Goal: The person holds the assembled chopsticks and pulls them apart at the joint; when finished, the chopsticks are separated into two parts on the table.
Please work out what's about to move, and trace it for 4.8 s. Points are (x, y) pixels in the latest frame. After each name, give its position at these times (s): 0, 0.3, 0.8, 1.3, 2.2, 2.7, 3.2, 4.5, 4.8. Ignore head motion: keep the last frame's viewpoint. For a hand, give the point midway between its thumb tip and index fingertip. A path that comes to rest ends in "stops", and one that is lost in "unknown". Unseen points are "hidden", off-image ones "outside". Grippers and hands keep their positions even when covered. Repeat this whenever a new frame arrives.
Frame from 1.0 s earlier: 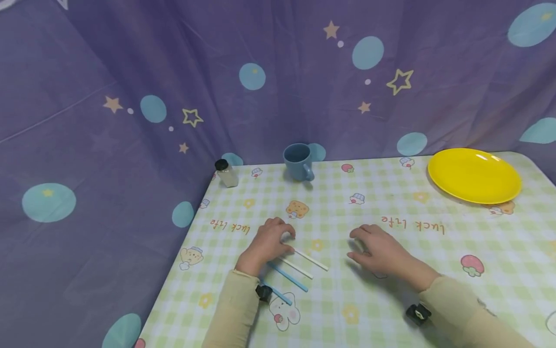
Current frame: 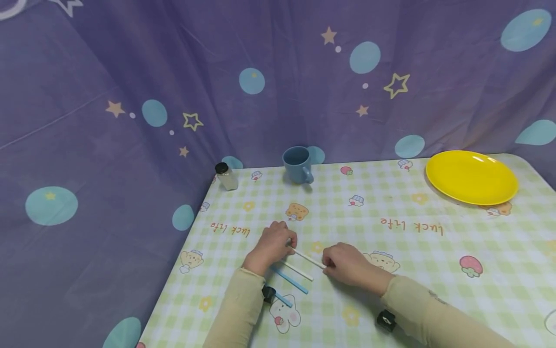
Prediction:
white chopstick tip half: (291, 248) (295, 247) (315, 244) (333, 244) (339, 241) (340, 240) (341, 241) (339, 221) (346, 221)
white chopstick handle half: (314, 262) (322, 256) (345, 245) (362, 245) (370, 242) (371, 241) (372, 243) (371, 247) (367, 253)
left hand: (288, 251) (293, 248) (309, 243) (334, 246) (348, 241) (349, 240) (349, 242) (336, 220) (341, 221)
right hand: (320, 269) (326, 261) (347, 247) (351, 247) (352, 241) (352, 240) (353, 242) (362, 246) (360, 253)

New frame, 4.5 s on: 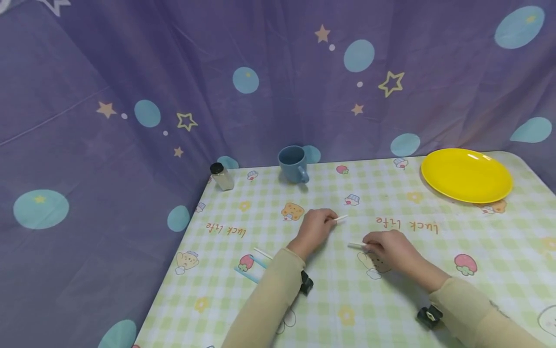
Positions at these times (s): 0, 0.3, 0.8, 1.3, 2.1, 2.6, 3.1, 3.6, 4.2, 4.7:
white chopstick tip half: (334, 220) (342, 221) (348, 221) stops
white chopstick tip half: (264, 253) (264, 253) (264, 253) (264, 253) (267, 256) (269, 257) (271, 258) (293, 252) (322, 247) (331, 243)
white chopstick handle half: (299, 278) (299, 278) (299, 278) (299, 278) (299, 278) (293, 272) (298, 268) (320, 254) (349, 246) (359, 242)
left hand: (332, 220) (336, 220) (339, 222) (329, 220) (281, 251) (268, 261) (271, 259) (286, 252) (323, 249) (341, 245)
right hand: (357, 246) (356, 252) (357, 255) (354, 252) (314, 272) (301, 280) (306, 271) (326, 254) (342, 248) (346, 245)

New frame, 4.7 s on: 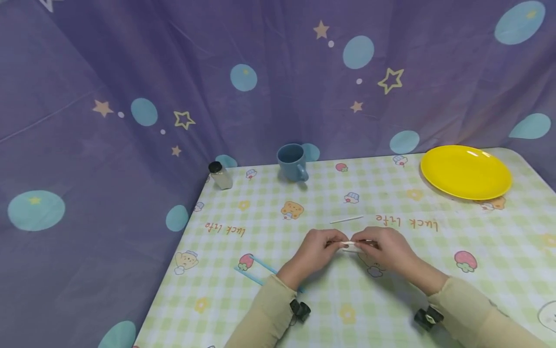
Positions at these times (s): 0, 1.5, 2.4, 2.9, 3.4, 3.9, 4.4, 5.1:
white chopstick tip half: (333, 243) (336, 240) (332, 227) (337, 220) (346, 222) stops
white chopstick handle half: (362, 243) (366, 241) (379, 231) (381, 230) (365, 243) stops
left hand: (341, 243) (344, 241) (333, 226) (329, 220) (338, 223) (341, 222) (338, 217) (331, 226)
right hand: (347, 244) (349, 241) (363, 232) (372, 230) (364, 244) stops

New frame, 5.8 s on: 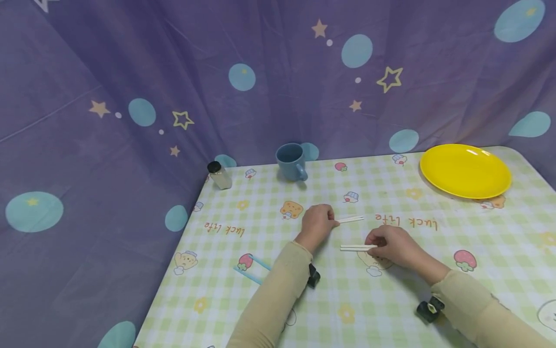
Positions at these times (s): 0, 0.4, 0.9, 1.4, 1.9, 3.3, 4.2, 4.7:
blue chopstick tip half: (261, 263) (261, 263) (261, 263) (261, 263) (262, 261) (313, 251) (329, 243) (329, 243)
blue chopstick handle half: hidden hidden (290, 282) (290, 282) (288, 281) (343, 249) (360, 242) (359, 242)
left hand: (329, 223) (327, 222) (293, 232) (264, 257) (257, 264) (313, 252) (336, 242) (335, 242)
right hand: (361, 250) (361, 249) (341, 248) (309, 276) (295, 291) (332, 252) (344, 243) (344, 242)

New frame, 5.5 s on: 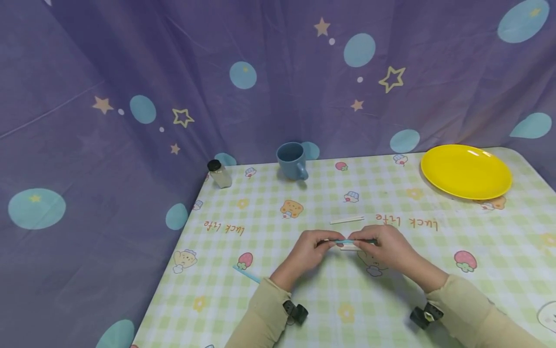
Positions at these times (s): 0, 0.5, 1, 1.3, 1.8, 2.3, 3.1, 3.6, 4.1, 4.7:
blue chopstick tip half: (330, 242) (331, 241) (330, 236) (331, 235) (327, 227) (338, 220) (348, 223) stops
blue chopstick handle half: (361, 241) (365, 238) (375, 231) (379, 227) (379, 225) (367, 235) (359, 240) (358, 239) (356, 240) (356, 243)
left hand: (335, 241) (329, 241) (323, 237) (317, 237) (311, 231) (320, 224) (328, 225) (328, 223) (327, 223) (291, 227)
right hand: (345, 242) (352, 241) (357, 234) (365, 230) (376, 224) (369, 237) (363, 241) (361, 245) (360, 245) (344, 243)

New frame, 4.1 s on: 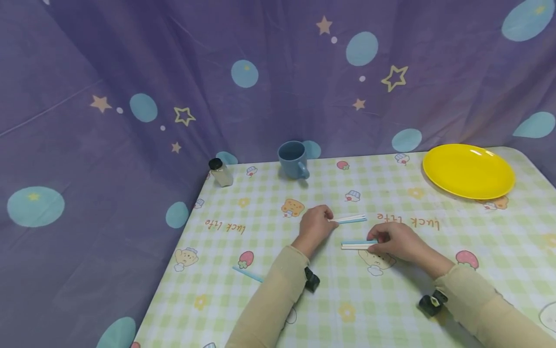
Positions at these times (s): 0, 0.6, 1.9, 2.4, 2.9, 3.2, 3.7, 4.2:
blue chopstick tip half: (248, 274) hidden (247, 274) (253, 276) (283, 262) (308, 258) (329, 250) (334, 247)
blue chopstick handle half: (286, 294) (286, 294) (276, 287) (282, 282) (313, 260) (338, 254) (359, 248) (365, 246)
left hand: (328, 222) (293, 227) (239, 276) (242, 275) (271, 264) (297, 260) (327, 252) (339, 247)
right hand: (362, 245) (346, 243) (284, 296) (290, 286) (321, 260) (341, 254) (352, 251) (350, 246)

